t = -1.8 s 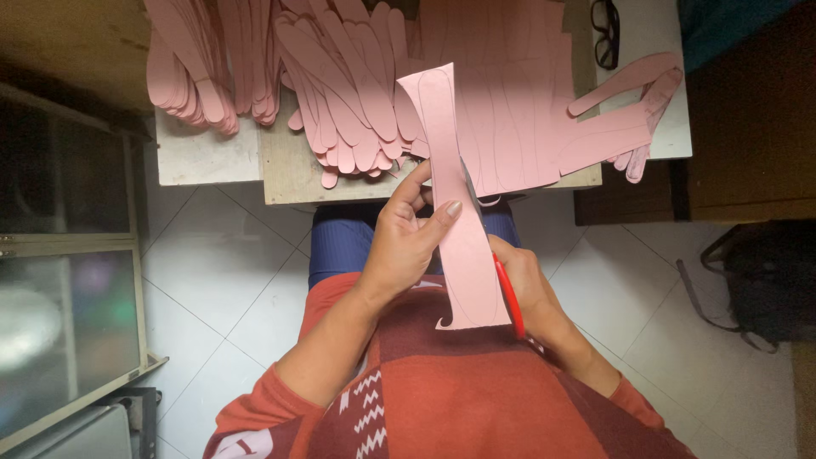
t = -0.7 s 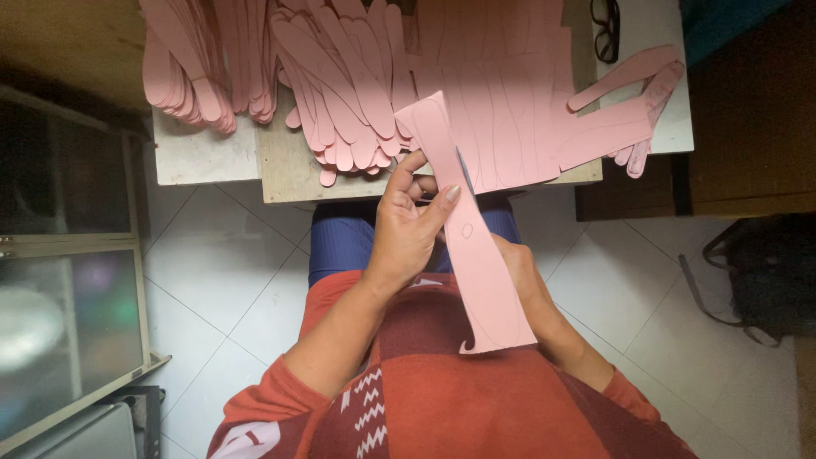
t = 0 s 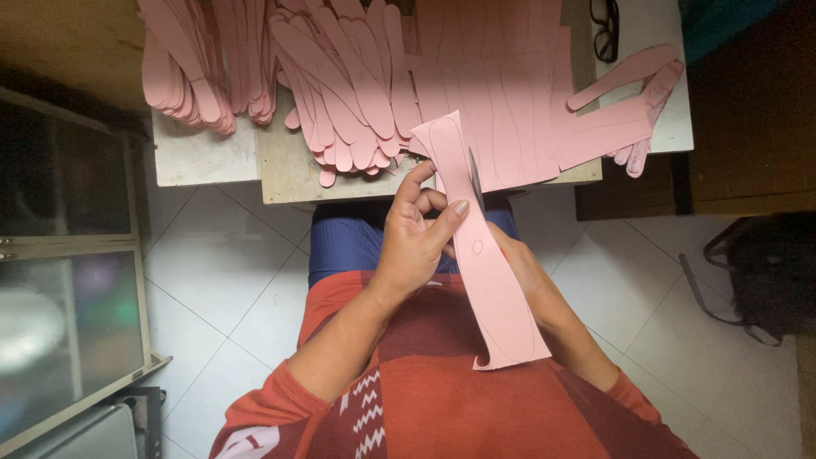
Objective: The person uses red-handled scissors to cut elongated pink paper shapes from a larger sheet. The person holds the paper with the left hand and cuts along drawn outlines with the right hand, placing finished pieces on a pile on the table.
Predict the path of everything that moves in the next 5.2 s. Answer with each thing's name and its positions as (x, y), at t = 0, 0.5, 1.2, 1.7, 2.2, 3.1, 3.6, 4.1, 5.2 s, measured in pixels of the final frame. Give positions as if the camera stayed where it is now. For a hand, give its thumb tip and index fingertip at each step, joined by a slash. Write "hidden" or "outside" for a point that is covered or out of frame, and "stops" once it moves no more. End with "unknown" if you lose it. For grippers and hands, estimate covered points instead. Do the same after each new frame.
red-handled scissors: (482, 207) (489, 231) (475, 215) (476, 196) (477, 189) (500, 199) (499, 181) (503, 178) (506, 227)
elongated pink paper strip: (476, 242) (472, 246) (470, 245) (477, 250) (481, 244) (491, 245) (471, 228) (464, 236) (400, 250)
left hand: (461, 208)/(441, 162) (463, 208)/(446, 161) (442, 175)/(436, 150) (455, 178)/(449, 155) (459, 169)/(454, 149) (470, 143)/(466, 118) (466, 117)/(469, 110) (481, 134)/(476, 131) (466, 190)/(467, 179)
right hand: (468, 257)/(461, 224) (461, 275)/(460, 251) (464, 267)/(460, 250) (453, 265)/(453, 197) (468, 242)/(456, 214) (473, 218)/(457, 184) (494, 180)/(487, 211) (494, 179)/(474, 177) (495, 234)/(493, 247)

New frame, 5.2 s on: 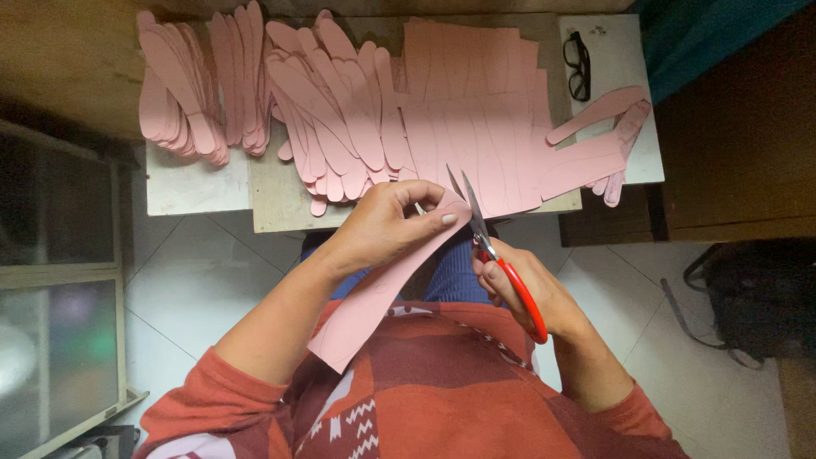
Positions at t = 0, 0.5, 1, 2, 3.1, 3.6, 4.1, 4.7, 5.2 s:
red-handled scissors: (492, 255) (496, 263) (487, 245) (476, 256) (467, 268) (465, 269) (474, 277) (471, 273) (478, 277)
elongated pink paper strip: (389, 278) (368, 279) (374, 180) (338, 154) (362, 120) (369, 119) (405, 143) (396, 136) (418, 162)
left hand: (453, 220)/(454, 209) (446, 229)/(446, 219) (454, 194)/(447, 188) (431, 201)/(399, 183) (415, 205)/(370, 150) (409, 196)/(376, 148) (437, 220)/(422, 179) (431, 217)/(415, 174) (439, 224)/(427, 187)
right hand: (482, 262)/(481, 275) (484, 267)/(508, 285) (493, 247)/(460, 271) (477, 268)/(457, 274) (459, 273)/(472, 298) (457, 277)/(470, 303) (460, 281)/(464, 291) (458, 277)/(473, 297) (455, 281)/(437, 253)

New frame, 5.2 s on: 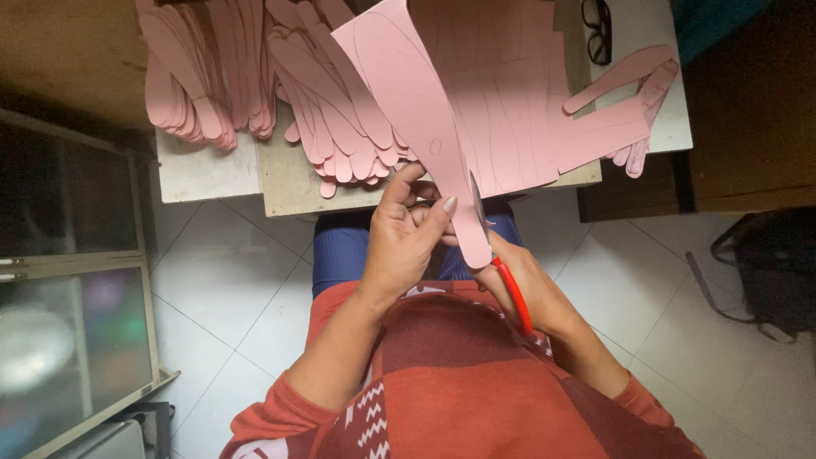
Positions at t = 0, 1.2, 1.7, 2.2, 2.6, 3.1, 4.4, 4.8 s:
elongated pink paper strip: (427, 138) (436, 175) (431, 169) (446, 202) (439, 200) (452, 220) (451, 237) (456, 237)
left hand: (450, 201)/(437, 164) (446, 200)/(437, 175) (440, 195)/(431, 169) (448, 198)/(440, 179) (443, 195)/(436, 176) (445, 191)/(436, 167) (449, 200)/(449, 175) (451, 199)/(452, 172)
right hand: (468, 259)/(450, 231) (467, 275)/(448, 225) (472, 259)/(468, 259) (458, 278)/(456, 225) (467, 268)/(468, 258) (469, 257)/(462, 235) (474, 251)/(462, 236) (478, 246)/(470, 256)

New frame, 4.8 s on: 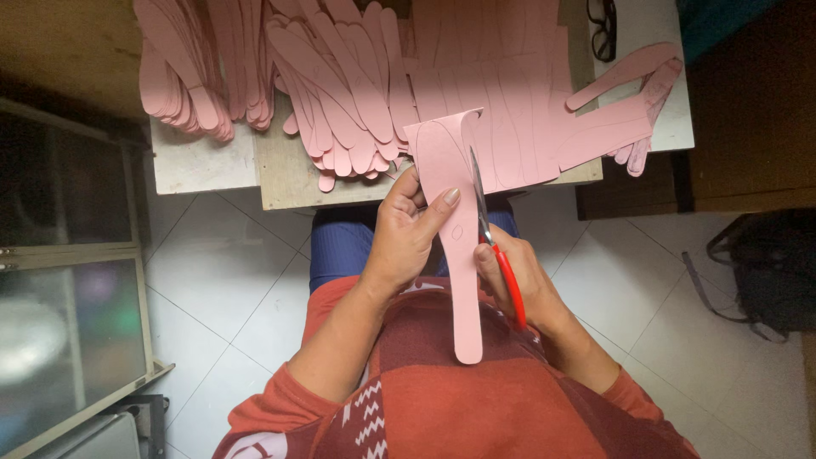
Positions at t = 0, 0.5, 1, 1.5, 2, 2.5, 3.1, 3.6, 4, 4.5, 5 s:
red-handled scissors: (491, 242) (489, 241) (495, 229) (497, 224) (500, 220) (504, 218) (506, 223) (509, 238) (516, 250) (497, 227) (503, 225)
elongated pink paper strip: (456, 233) (446, 230) (459, 243) (454, 239) (450, 250) (444, 246) (438, 259) (420, 268) (396, 276) (379, 178) (378, 186)
left hand: (452, 195)/(453, 168) (432, 171)/(427, 148) (458, 180)/(456, 156) (454, 175)/(454, 150) (467, 189)/(470, 165) (469, 183)/(473, 154) (467, 202)/(480, 177) (464, 217)/(477, 190) (445, 234)/(464, 210) (461, 177)/(469, 170) (466, 195)/(479, 206)
right hand: (478, 243)/(470, 253) (478, 244)/(483, 264) (484, 234)/(464, 197) (488, 224)/(494, 256) (490, 225)/(468, 215) (497, 216)/(483, 240) (502, 234)/(468, 207) (502, 242)/(494, 257) (507, 255)/(531, 278) (500, 226)/(471, 253) (506, 236)/(465, 217)

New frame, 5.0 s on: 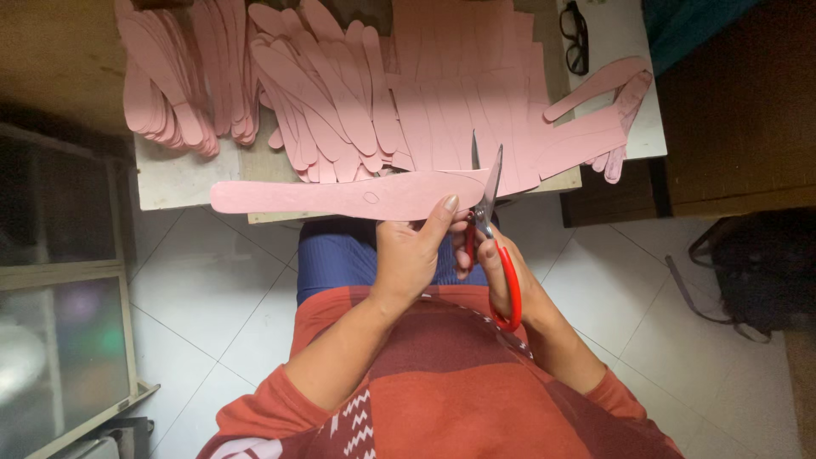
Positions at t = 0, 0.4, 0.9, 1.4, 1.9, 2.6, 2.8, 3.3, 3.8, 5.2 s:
red-handled scissors: (487, 233) (483, 242) (481, 249) (477, 251) (480, 251) (476, 247) (474, 246) (471, 251) (469, 254) (450, 264)
elongated pink paper strip: (363, 198) (356, 163) (355, 145) (372, 121) (404, 131) (395, 131) (397, 129) (373, 116) hidden hidden
large pink sheet with drawn outlines: (464, 134) (464, 134) (464, 134) (464, 134) (464, 134) (464, 134) (464, 134) (464, 134) (464, 134) (394, 75)
left hand: (449, 205)/(463, 215) (431, 194)/(426, 186) (421, 199)/(406, 178) (426, 191)/(409, 162) (447, 209)/(431, 177) (439, 208)/(423, 171) (438, 206)/(426, 175) (407, 188)/(395, 158) (430, 181)/(402, 162) (375, 172)/(356, 145)
right hand: (489, 243)/(450, 227) (484, 249)/(467, 267) (475, 256)/(487, 280) (472, 257)/(474, 283) (466, 251)/(460, 261) (466, 251)/(478, 281) (467, 251)/(478, 283) (461, 251)/(471, 283) (455, 257)/(475, 278) (445, 283)/(432, 270)

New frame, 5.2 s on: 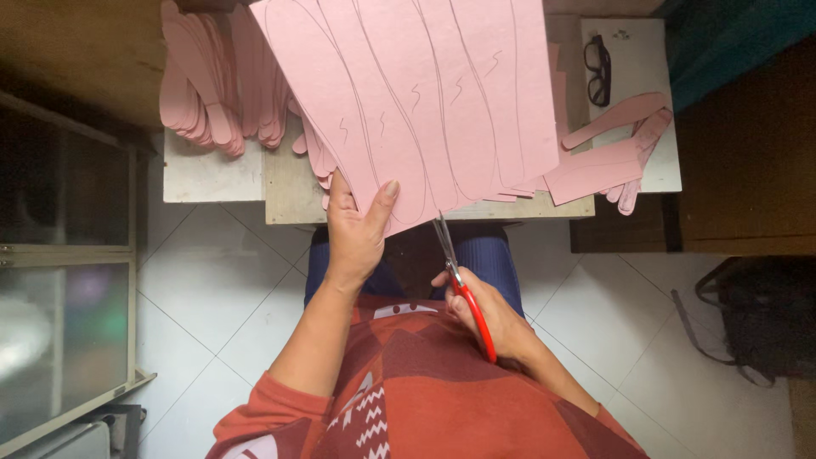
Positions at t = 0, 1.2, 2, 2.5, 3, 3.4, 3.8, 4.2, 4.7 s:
red-handled scissors: (458, 280) (466, 275) (481, 269) (490, 262) (492, 264) (486, 267) (488, 281) (485, 272) (483, 273)
large pink sheet with drawn outlines: (423, 96) (437, 109) (462, 117) (487, 122) (486, 122) (470, 139) (478, 142) (480, 155) (478, 154)
left hand: (393, 185)/(377, 157) (408, 196)/(390, 166) (430, 207)/(415, 171) (445, 213)/(432, 174) (444, 213)/(430, 173) (430, 200)/(422, 173) (430, 210)/(428, 187) stops
right hand: (451, 299)/(440, 285) (457, 287)/(462, 307) (477, 275)/(472, 300) (489, 264)/(468, 284) (494, 265)/(477, 296) (488, 271)/(481, 304) (496, 295)/(471, 312) (490, 277)/(467, 310) (491, 276)/(466, 306)

